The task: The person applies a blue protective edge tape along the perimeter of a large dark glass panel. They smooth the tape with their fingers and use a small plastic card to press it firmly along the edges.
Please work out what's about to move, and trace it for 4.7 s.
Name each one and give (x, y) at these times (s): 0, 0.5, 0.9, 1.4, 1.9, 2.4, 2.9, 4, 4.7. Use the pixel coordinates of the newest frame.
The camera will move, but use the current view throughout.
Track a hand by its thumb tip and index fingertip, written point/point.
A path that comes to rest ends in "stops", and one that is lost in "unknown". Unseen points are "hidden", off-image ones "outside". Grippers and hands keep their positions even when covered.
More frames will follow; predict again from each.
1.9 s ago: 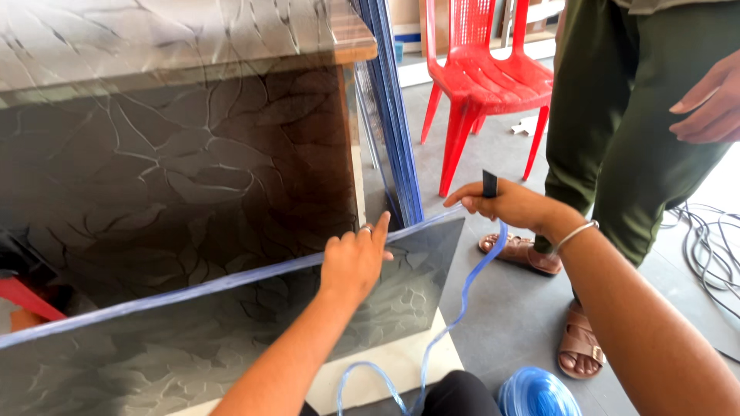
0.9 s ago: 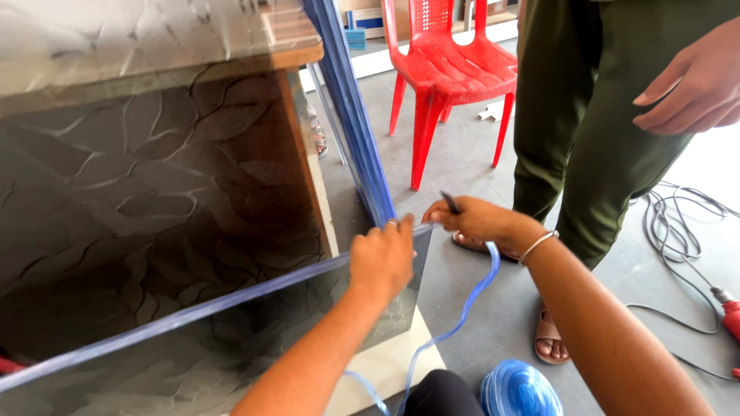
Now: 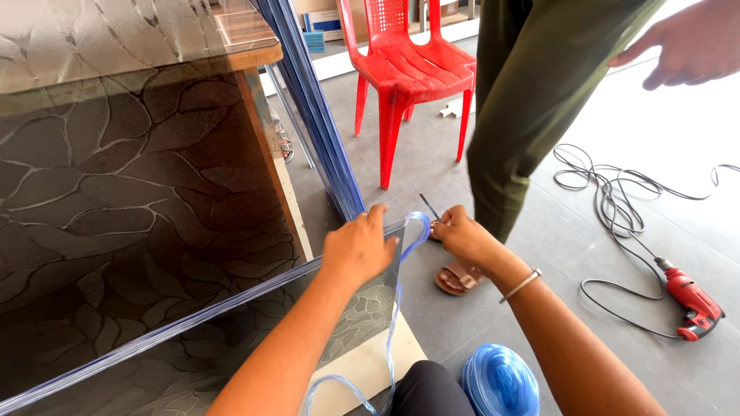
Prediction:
dark patterned glass panel: (202, 376) (176, 395) outside outside outside outside outside outside outside
blue edge tape strip: (407, 248) (422, 297) (389, 305) (409, 254) (412, 253) (412, 255) (419, 248) (379, 287) (361, 352)
small flat blue-gray blade: (430, 208) (388, 196) (367, 199) (319, 231) (236, 275) (239, 276) (244, 276) stops
left hand: (393, 244)/(379, 208) (375, 254)/(365, 223) (276, 277)/(265, 274) (175, 306)/(178, 310) (135, 303)/(137, 289) (75, 363)/(85, 362) (65, 349)/(76, 332) outside/(10, 375) outside
right hand: (432, 225)/(445, 224) (400, 212)/(404, 204) (377, 214)/(379, 207) (327, 245)/(322, 226) (250, 279)/(255, 266) (255, 279)/(261, 270) (258, 279)/(264, 271) stops

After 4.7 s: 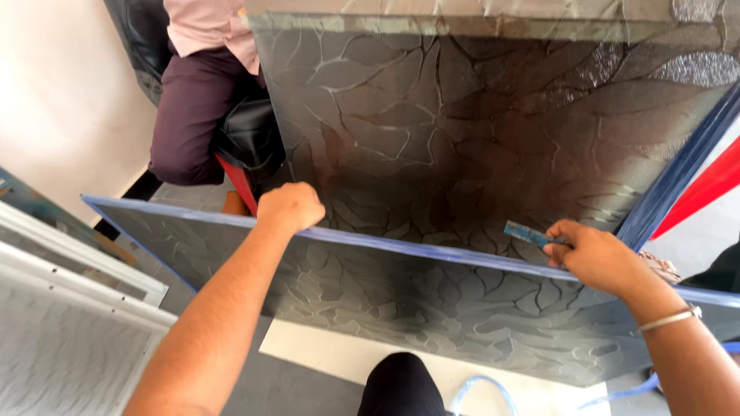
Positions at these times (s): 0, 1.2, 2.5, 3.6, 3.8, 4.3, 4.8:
dark patterned glass panel: (387, 295) (389, 297) (410, 301) (391, 299) (418, 299) (504, 309) (551, 322)
blue edge tape strip: (647, 384) (735, 349) outside outside outside outside outside
small flat blue-gray blade: (530, 236) (530, 236) (529, 230) (604, 216) outside outside outside
left hand: (312, 210)/(312, 209) (329, 229)/(320, 231) (360, 264)/(372, 226) (491, 282)/(501, 247) (544, 275)/(549, 245) outside outside
right hand: (548, 246)/(549, 243) (548, 245)/(550, 240) (547, 241)/(547, 238) (626, 236)/(630, 227) outside outside outside

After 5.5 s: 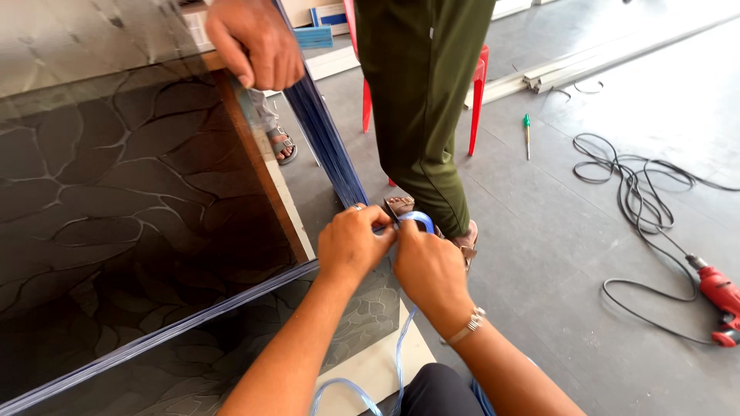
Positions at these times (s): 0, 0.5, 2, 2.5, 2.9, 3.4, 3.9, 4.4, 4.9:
dark patterned glass panel: (208, 376) (201, 378) (201, 373) (200, 372) (196, 371) (200, 365) (201, 368) (201, 363) (204, 360)
blue edge tape strip: (422, 222) (415, 223) (395, 261) (412, 220) (395, 257) (393, 263) (392, 268) (396, 247) (416, 272)
small flat blue-gray blade: (392, 215) (401, 226) (394, 220) (389, 212) (394, 221) (386, 212) (374, 204) (384, 202) (394, 188)
left hand: (392, 228)/(387, 225) (388, 222)/(385, 220) stops
right hand: (405, 241)/(410, 238) (410, 241)/(419, 246) (409, 245)/(408, 220) (405, 246)/(400, 214) (403, 240)/(397, 209) (400, 232)/(393, 209) (387, 218)/(379, 207) (400, 205)/(389, 193) (411, 193)/(404, 185)

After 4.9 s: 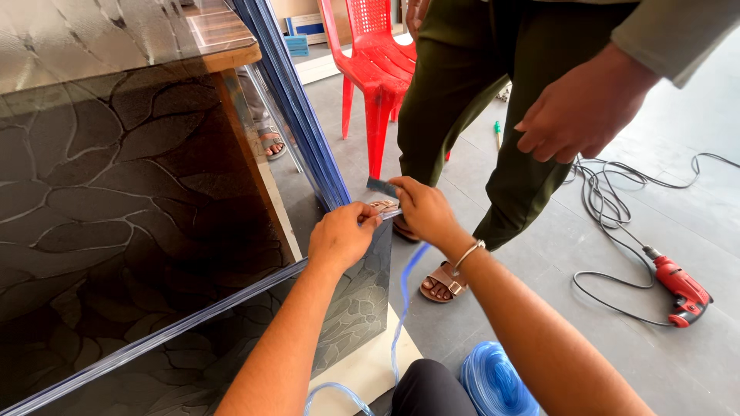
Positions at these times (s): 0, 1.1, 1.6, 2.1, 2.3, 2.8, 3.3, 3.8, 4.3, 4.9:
dark patterned glass panel: (208, 370) (201, 369) (219, 354) (224, 348) (222, 349) (211, 358) (146, 393) outside outside outside
blue edge tape strip: (410, 266) (406, 262) (400, 239) (452, 281) (452, 285) (395, 255) (390, 241) (404, 294) (405, 299) (413, 314)
small flat blue-gray blade: (384, 187) (399, 199) (408, 192) (401, 180) (404, 180) (425, 211) (410, 216) (400, 217) hidden hidden
left hand: (379, 218)/(372, 217) (380, 219)/(373, 217) (381, 220)/(373, 219) (381, 248)/(369, 200) (382, 251)/(368, 203) (371, 253)/(361, 213) (295, 287)/(261, 249) (244, 314)/(220, 275) outside outside
right hand: (401, 191)/(394, 184) (407, 210)/(402, 189) (397, 237)/(397, 217) (419, 216)/(408, 203) (415, 217)/(407, 207) (401, 229)/(404, 208) (393, 237)/(396, 220) (384, 239)/(390, 228) (399, 243)/(402, 235) (414, 250)/(414, 241)

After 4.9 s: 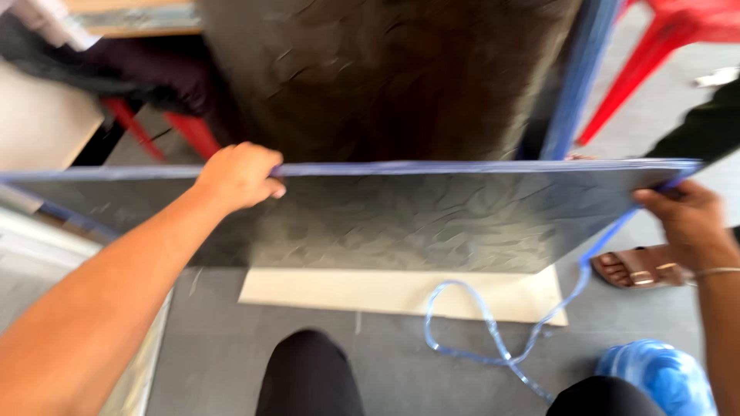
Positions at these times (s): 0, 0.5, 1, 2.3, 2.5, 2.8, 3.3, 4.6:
dark patterned glass panel: (370, 220) (360, 212) (380, 174) (640, 4) (575, 28) outside hidden hidden
blue edge tape strip: (592, 254) (617, 263) (702, 258) outside hidden hidden hidden hidden
small flat blue-gray blade: hidden (669, 174) outside hidden hidden hidden hidden hidden
left hand: (279, 194)/(270, 181) (273, 173)/(268, 160) (257, 151)/(247, 140) (378, 198)/(365, 193) (365, 202)/(356, 193) (349, 55)/(341, 30) unknown
right hand: (639, 194)/(644, 187) (669, 216)/(670, 202) outside unknown

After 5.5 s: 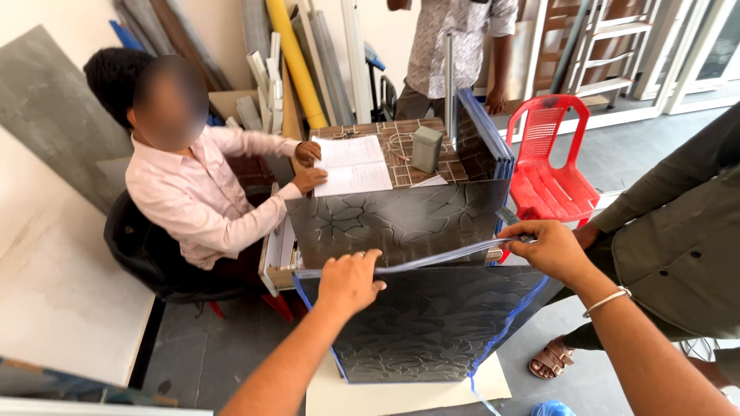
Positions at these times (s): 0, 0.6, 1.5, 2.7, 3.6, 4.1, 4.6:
dark patterned glass panel: (416, 318) (406, 312) (444, 317) (442, 324) (454, 322) (449, 326) (439, 315)
blue edge tape strip: (509, 318) (517, 307) (549, 306) (588, 307) (586, 304) (621, 308) (611, 304)
small flat blue-gray blade: (510, 220) (506, 219) (512, 229) (555, 228) (553, 221) (578, 220) (571, 223)
left hand: (384, 286)/(376, 251) (393, 278)/(383, 234) (418, 279)/(414, 237) (439, 270)/(431, 247) (497, 278)/(487, 234) (494, 277)/(482, 244) (524, 265)/(529, 228)
right hand: (510, 247)/(504, 238) (503, 249)/(499, 242) (526, 259)/(510, 253) (554, 257)/(549, 246) (563, 254)/(548, 244) (592, 255)/(576, 243) (586, 255)/(571, 245)

